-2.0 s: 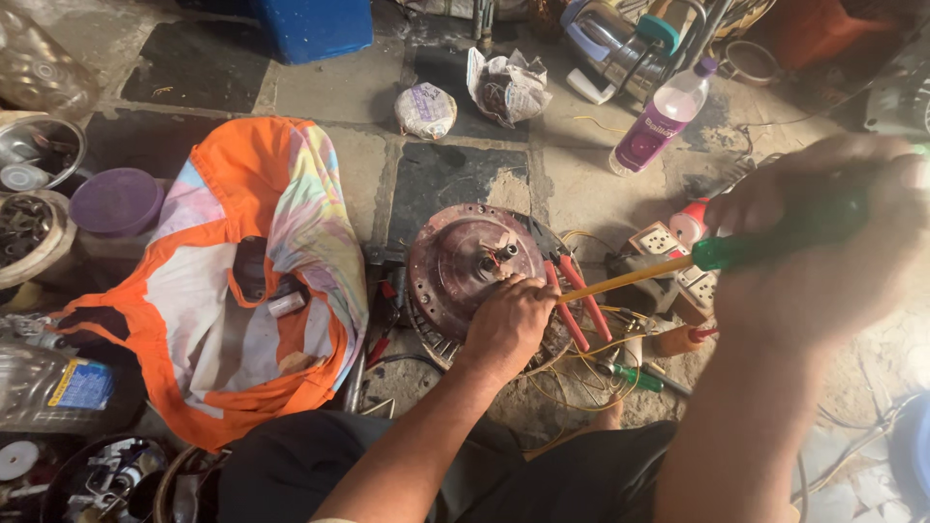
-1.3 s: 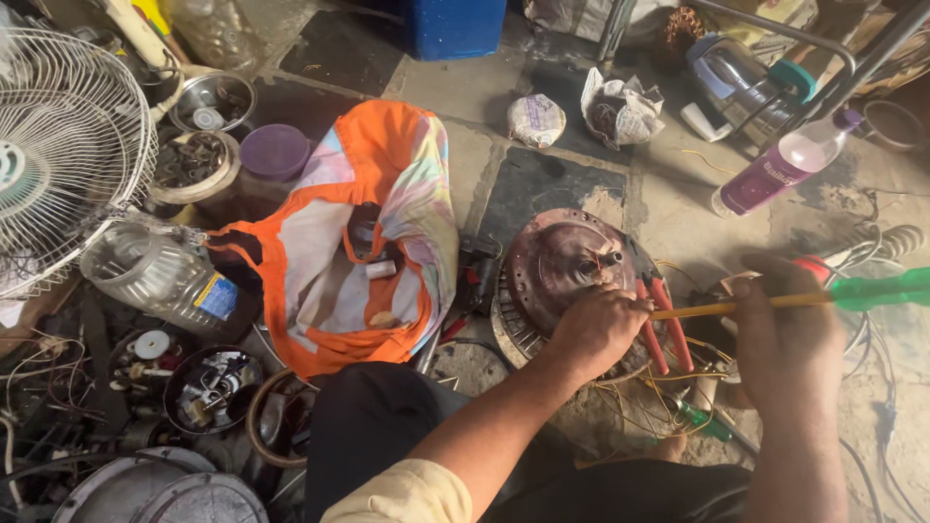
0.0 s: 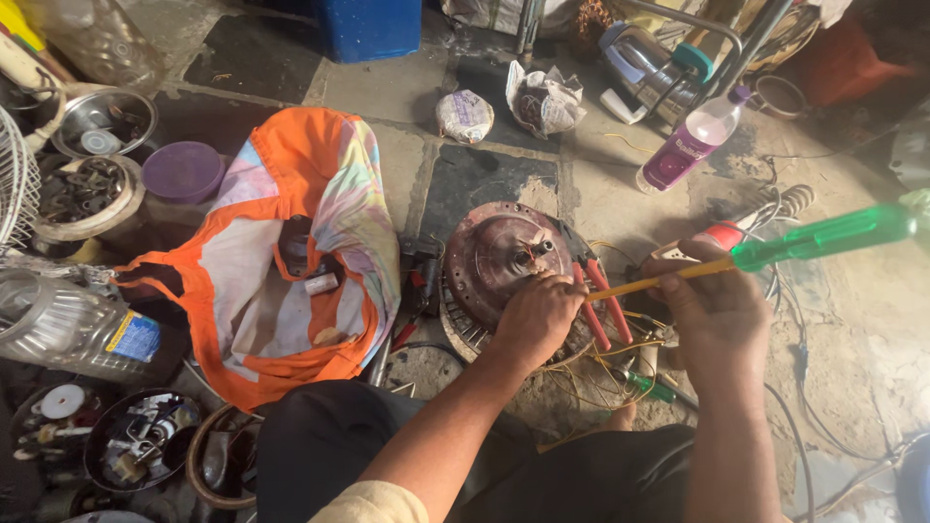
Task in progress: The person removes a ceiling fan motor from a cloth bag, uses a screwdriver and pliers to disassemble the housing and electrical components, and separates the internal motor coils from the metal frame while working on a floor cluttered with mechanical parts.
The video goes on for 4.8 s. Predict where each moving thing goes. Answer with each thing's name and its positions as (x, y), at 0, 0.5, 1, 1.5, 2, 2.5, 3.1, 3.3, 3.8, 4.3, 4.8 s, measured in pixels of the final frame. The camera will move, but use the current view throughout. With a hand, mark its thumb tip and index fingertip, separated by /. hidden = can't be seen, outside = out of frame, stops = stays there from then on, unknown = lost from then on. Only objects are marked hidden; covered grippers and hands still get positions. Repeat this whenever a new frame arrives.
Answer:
large screwdriver with green handle and yellow shaft: (722, 264) (726, 260) (811, 274) (769, 311) (785, 214) (745, 203) (740, 232) (737, 233) (734, 258) (741, 259) (738, 216)
round maroon ceiling fan motor: (507, 264) (507, 265) (506, 266) (514, 262) (521, 256) stops
left hand: (575, 296)/(580, 288) (581, 309)/(578, 278) (573, 304)/(569, 288) (513, 352)/(524, 331) (586, 305)/(587, 264) (541, 315)/(571, 287) (589, 284)/(584, 268) (590, 284)/(584, 273) (590, 287)/(595, 263) stops
right hand: (667, 280)/(688, 249) (666, 279)/(681, 247) (733, 279)/(755, 251) (781, 286)/(825, 250) outside/(900, 139) outside/(846, 130) outside/(834, 162) (899, 193)/(844, 171) outside/(860, 239) (867, 206)/(847, 244) (914, 134)/(854, 144)

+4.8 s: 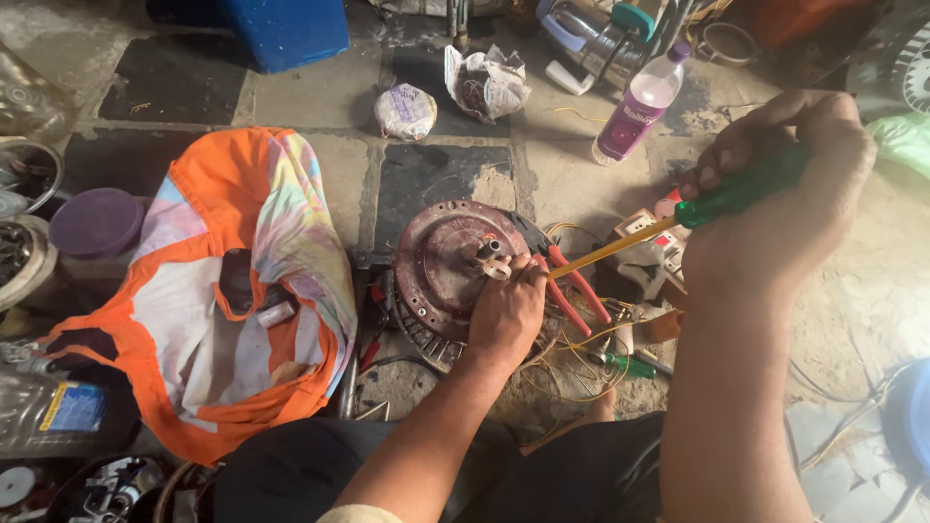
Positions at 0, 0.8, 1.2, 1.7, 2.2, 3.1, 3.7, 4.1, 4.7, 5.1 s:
large screwdriver with green handle and yellow shaft: (668, 222) (688, 238) (653, 222) (604, 249) (623, 254) (626, 261) (635, 262) (651, 262) (641, 257) (642, 272)
left hand: (537, 289)/(539, 271) (542, 284)/(542, 266) (539, 289)/(548, 249) (521, 335)/(530, 288) (512, 329)/(525, 282) stops
right hand: (840, 120)/(779, 136) (600, 241)/(614, 234) (593, 249)/(604, 235) (567, 291)/(568, 267) (574, 297)/(574, 271) (570, 297)/(573, 276) (580, 298)/(585, 276) (589, 298)/(599, 264) (592, 287)/(598, 267) (588, 298)/(594, 275)

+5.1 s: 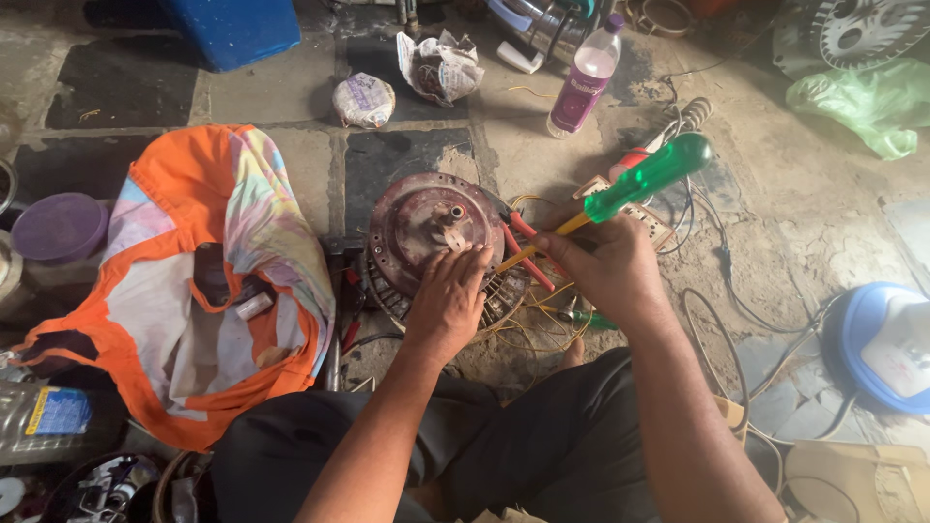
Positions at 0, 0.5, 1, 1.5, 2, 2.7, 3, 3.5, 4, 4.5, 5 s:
large screwdriver with green handle and yellow shaft: (586, 216) (636, 198) (679, 245) (614, 161) (578, 174) (600, 206) (599, 246) (607, 201) (595, 204) (597, 196) (606, 191)
left hand: (482, 291)/(486, 244) (498, 292)/(488, 256) (442, 302)/(454, 284) (460, 302)/(452, 261) (475, 284)/(469, 245) (512, 252)/(515, 223) (508, 266)/(510, 255) (506, 265)/(515, 254) (507, 261)/(514, 250) stops
right hand: (541, 245)/(545, 225) (584, 220)/(580, 197) (720, 170)/(709, 150) (789, 61)/(701, 83) (725, 77)/(637, 113) (734, 101)/(683, 165) (823, 135)/(741, 193) (805, 113)/(700, 163) (524, 228)/(532, 216) (534, 238)/(539, 213) (538, 232)/(547, 209)

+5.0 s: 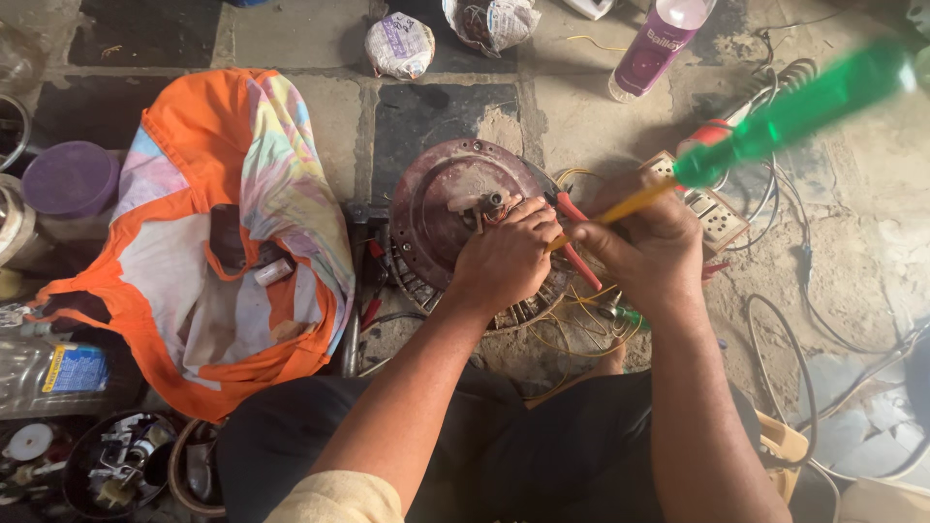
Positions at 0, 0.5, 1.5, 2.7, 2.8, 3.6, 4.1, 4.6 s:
large screwdriver with green handle and yellow shaft: (673, 182) (651, 198) (660, 218) (621, 204) (619, 214) (735, 258) (640, 297) (651, 299)
round maroon ceiling fan motor: (469, 218) (471, 218) (462, 221) (454, 221) (454, 221) (465, 229) (445, 216) (468, 207)
left hand: (543, 248)/(551, 231) (534, 275)/(539, 219) (514, 274)/(518, 243) (516, 278)/(505, 229) (516, 279)/(505, 231) (469, 192)/(448, 171) (393, 248)/(372, 235) (396, 189)/(391, 176)
right hand: (581, 224)/(596, 198) (573, 236)/(584, 212) (584, 249)/(592, 217) (569, 238)/(569, 210) (572, 238)/(572, 210) (714, 275)/(728, 257) (638, 321)/(642, 289) (617, 329)/(602, 331)

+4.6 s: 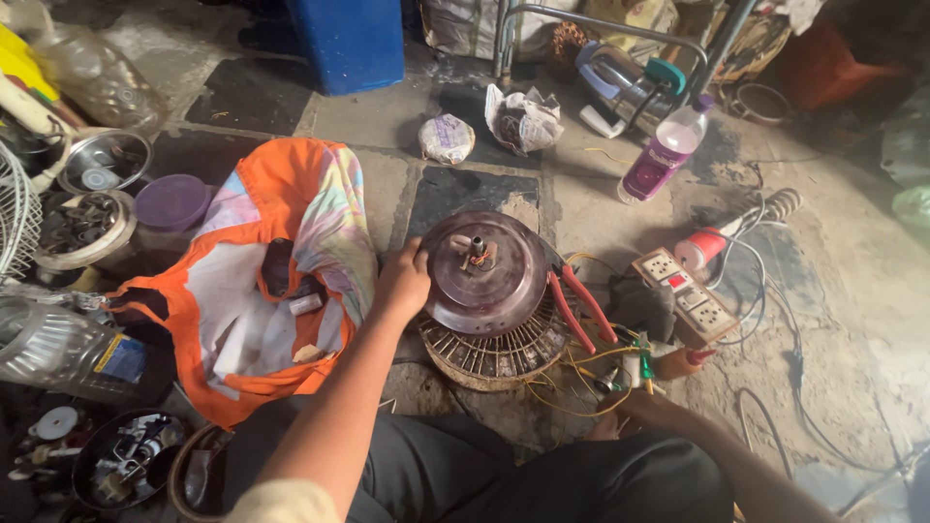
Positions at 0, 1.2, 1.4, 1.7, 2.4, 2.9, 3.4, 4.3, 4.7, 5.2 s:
small green screwdriver with thin steel shaft: hidden (684, 324) (584, 239) (566, 252) (525, 280) (529, 275) (519, 279) (527, 291) stops
small wire connector with metal ring clamp: (462, 243) (462, 243) (469, 236) (479, 227) (481, 234) (482, 235) (481, 237) stops
left hand: (422, 248)/(420, 238) (437, 208)/(434, 198) (505, 245)/(467, 232) (482, 250)/(469, 227) (486, 245)/(469, 230) (487, 250)/(473, 229) (483, 250)/(474, 230) (481, 257)/(473, 237) (479, 258)/(469, 239) (487, 254)/(472, 237)
right hand: (616, 409)/(601, 410) (711, 326)/(690, 329) (597, 246)/(584, 242) (572, 260)/(568, 243) (528, 286)/(524, 273) (536, 284)/(530, 263) (524, 296)/(518, 268) (521, 278)/(508, 285) (529, 282)/(518, 288) (518, 269)/(518, 297)

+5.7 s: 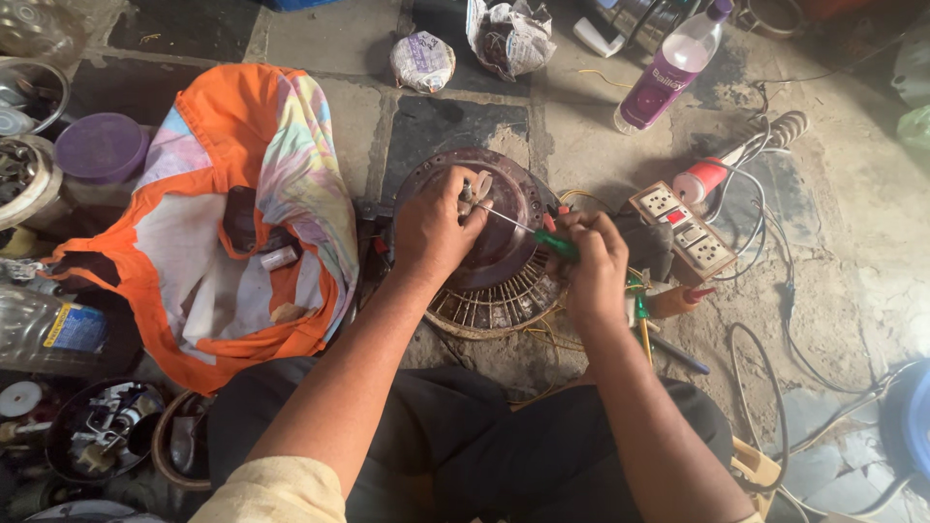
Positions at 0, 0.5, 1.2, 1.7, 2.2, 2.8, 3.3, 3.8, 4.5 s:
small green screwdriver with thin steel shaft: (539, 235) (539, 239) (543, 238) (545, 235) (547, 231) (594, 229) (583, 226) (560, 247) (509, 276)
small wire connector with metal ring clamp: (478, 189) (479, 187) (482, 188) (478, 189) (478, 191) (480, 204) (447, 247) (448, 229) (438, 240)
left hand: (489, 202)/(470, 183) (489, 203)/(471, 184) (491, 204)/(474, 180) (492, 207)/(472, 178) (485, 217)/(448, 205) (463, 222)/(454, 220) (428, 254)/(422, 243) (444, 222)/(434, 210) (444, 239)/(433, 233)
right hand: (579, 228)/(568, 223) (569, 239)/(564, 231) (562, 249)/(575, 229) (559, 253)/(576, 230) (580, 238)/(570, 227) (619, 241)/(630, 223) (616, 236)/(609, 227) (593, 254)/(583, 249) (524, 292)/(528, 273)

